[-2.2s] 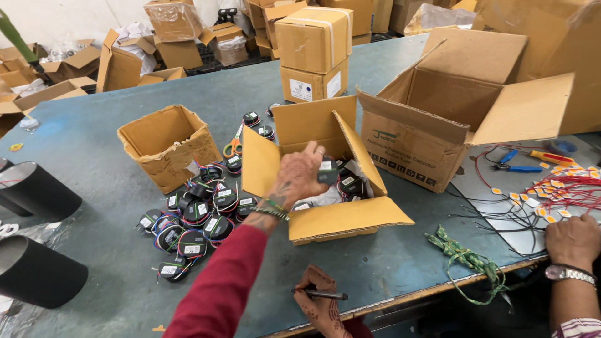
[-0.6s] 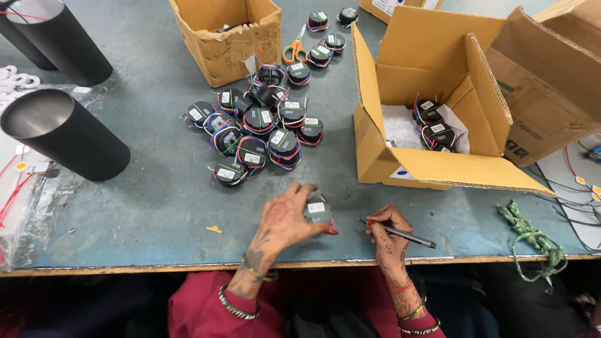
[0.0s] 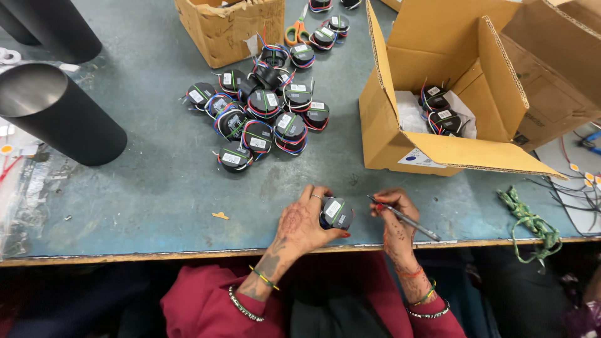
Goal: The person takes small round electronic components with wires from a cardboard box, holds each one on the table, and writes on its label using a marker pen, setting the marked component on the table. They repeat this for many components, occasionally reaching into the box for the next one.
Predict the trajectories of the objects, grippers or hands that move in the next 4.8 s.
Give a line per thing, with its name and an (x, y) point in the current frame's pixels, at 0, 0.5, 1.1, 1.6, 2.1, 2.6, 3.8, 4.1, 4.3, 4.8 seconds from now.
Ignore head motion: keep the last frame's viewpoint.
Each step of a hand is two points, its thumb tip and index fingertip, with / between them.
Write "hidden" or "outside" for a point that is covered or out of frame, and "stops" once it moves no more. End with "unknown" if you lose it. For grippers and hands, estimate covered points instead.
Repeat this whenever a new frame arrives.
marker pen: (406, 219) (392, 217) (392, 224) (393, 226) (395, 226) (394, 224) (396, 221) (420, 224) (418, 222) (392, 228)
round black wired component: (336, 213) (343, 220) (345, 221) (345, 221) (346, 222) (346, 221) (346, 221) (345, 217) (341, 208) (340, 220)
left hand: (344, 236)/(327, 194) (357, 246)/(343, 203) (357, 243)/(344, 206) (356, 243)/(345, 206) (356, 244)/(345, 206) (357, 243)/(344, 204) (354, 245)/(344, 205) (353, 240)/(348, 199) (344, 228)/(345, 190) (349, 245)/(345, 205)
right hand: (378, 206)/(379, 202) (357, 216)/(357, 214) (353, 224)/(357, 221) (351, 224)/(356, 222) (353, 222)/(358, 221) (354, 220)/(360, 219) (362, 218)/(365, 217) (386, 210)/(389, 214) (385, 213)/(387, 215) (360, 223)/(362, 219)

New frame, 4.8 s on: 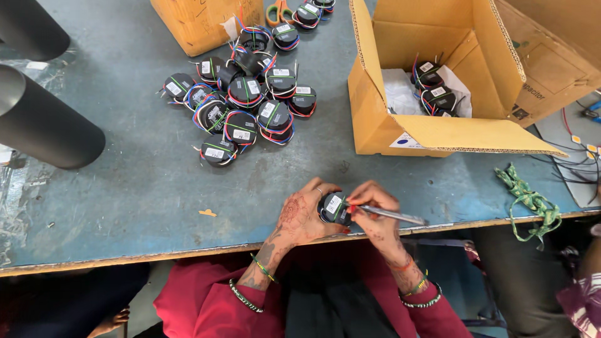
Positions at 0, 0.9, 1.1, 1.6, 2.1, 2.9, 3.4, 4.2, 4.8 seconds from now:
marker pen: (388, 213) (388, 206) (387, 205) (387, 204) (388, 203) (391, 202) (402, 203) (399, 198) (376, 200)
round black wired component: (334, 208) (340, 208) (339, 208) (340, 208) (340, 208) (341, 207) (343, 208) (276, 122) (251, 76)
left hand: (344, 233)/(338, 192) (348, 233)/(344, 190) (348, 233)/(344, 190) (347, 233)/(343, 190) (347, 234)/(343, 190) (349, 233)/(345, 190) (349, 232)/(344, 191) (299, 138)/(272, 101) (398, 45)/(400, 33)
right hand: (355, 209)/(357, 205) (350, 204)/(354, 201) (349, 203)/(353, 200) (350, 203)/(353, 200) (350, 203)/(353, 200) (354, 202)/(355, 201) (370, 198)/(373, 199) (370, 189)/(369, 191) (351, 191)/(353, 192)

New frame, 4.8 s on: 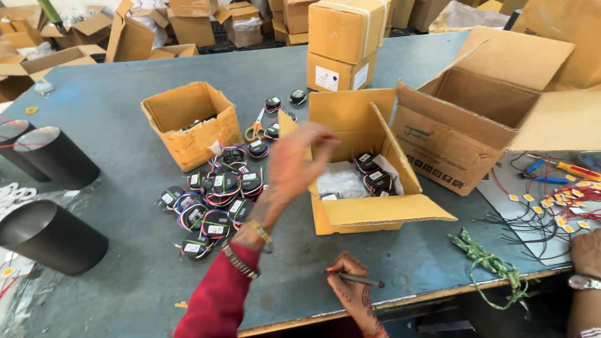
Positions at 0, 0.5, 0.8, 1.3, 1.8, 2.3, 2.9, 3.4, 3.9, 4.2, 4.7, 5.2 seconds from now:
marker pen: (356, 279) (343, 284) (343, 284) (357, 279) (382, 274) (364, 282) (363, 289) (365, 289) (365, 288) (364, 288) (365, 288) (370, 286)
round black wired component: (377, 181) (372, 175) (373, 175) (308, 216) (313, 288) (323, 292) (326, 294) stops
left hand: (327, 149)/(326, 142) (353, 192)/(373, 172) (358, 192)/(376, 169) (306, 241)/(303, 202) (316, 318)/(311, 270) (321, 323)/(323, 277) (322, 326)/(325, 280) stops
right hand: (331, 271)/(332, 272) (319, 278)/(322, 277) (319, 278)/(321, 277) (332, 272)/(333, 274) (350, 266)/(349, 266) (334, 290)/(336, 289) (331, 296)/(335, 293) (334, 294)/(336, 291) (334, 293)/(335, 291) (332, 292)/(335, 290) (333, 290)/(336, 289) (338, 289)/(341, 289)

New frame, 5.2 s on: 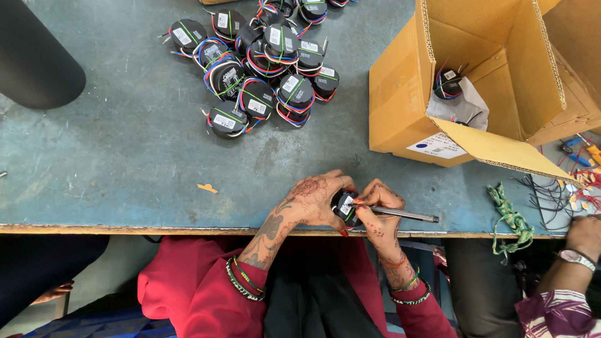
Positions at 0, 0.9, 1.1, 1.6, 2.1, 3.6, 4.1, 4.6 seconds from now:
marker pen: (396, 212) (406, 213) (390, 211) (367, 213) (353, 213) (377, 203) (396, 210) (381, 205)
round black wired component: (347, 206) (301, 68) stops
round black wired component: hidden hidden hidden hidden (408, 122) (363, 176) (321, 193) (334, 203)
left hand: (342, 235)/(351, 193) (288, 91)/(267, 62) (300, 78)/(293, 63) (411, 120)/(414, 102) (397, 134)/(407, 113) (352, 202)/(353, 150) (316, 223)/(323, 169) (336, 234)/(339, 189)
right hand: (359, 206)/(364, 207) (380, 195)/(381, 199) (365, 197)/(367, 198) (342, 199)/(346, 199) (331, 201)/(339, 201) (354, 189)/(354, 189) (370, 195)/(370, 194) (351, 205)/(352, 202)

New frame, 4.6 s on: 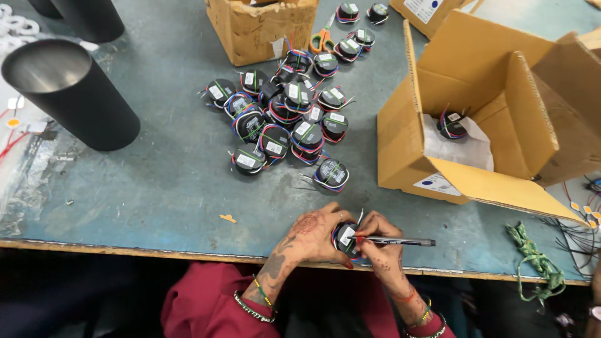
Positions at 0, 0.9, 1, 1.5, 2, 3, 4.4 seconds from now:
marker pen: (394, 240) (396, 248) (396, 248) (398, 249) (401, 247) (402, 245) (414, 245)
round black wired component: (347, 238) (349, 239) (348, 238) (349, 239) (350, 239) (352, 239) (340, 192)
left hand: (348, 269)/(352, 223) (348, 271)/(353, 226) (348, 271)/(353, 226) (348, 271)/(353, 226) (348, 272)/(353, 225) (349, 271)/(353, 226) (345, 213)/(337, 172)
right hand: (364, 240)/(365, 237) (356, 243)/(362, 240) (355, 242)/(363, 241) (356, 243)/(363, 242) (358, 239)/(364, 239) (360, 237)/(365, 236) (384, 231)/(386, 235)

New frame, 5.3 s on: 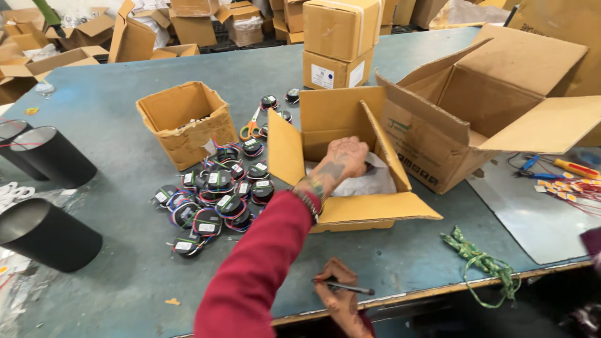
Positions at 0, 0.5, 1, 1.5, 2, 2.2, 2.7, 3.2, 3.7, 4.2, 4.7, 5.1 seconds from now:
marker pen: (346, 286) (331, 301) (344, 295) (365, 284) (357, 285) (362, 290) (361, 299) (360, 303) (363, 303) (365, 300) stops
round black wired component: (274, 227) (273, 215) stops
round black wired component: (362, 156) (357, 148) (352, 136) (291, 279) (313, 295) (318, 297) stops
left hand: (364, 164)/(362, 152) (369, 174)/(353, 159) (361, 156)/(336, 129) (304, 299)/(283, 264) (334, 311)/(303, 281) (337, 312)/(309, 283) (335, 308)/(311, 285) (333, 307)/(309, 285) (335, 308)/(311, 284) (336, 307)/(312, 283) stops
right hand: (322, 280)/(326, 279) (564, 189)/(564, 174) (339, 275)/(339, 268) (334, 275)/(333, 275) (329, 286)/(332, 285) (326, 294)/(331, 292) (324, 298)/(329, 294) (321, 298)/(328, 296) (327, 298)/(331, 296) (329, 296)/(334, 295) stops

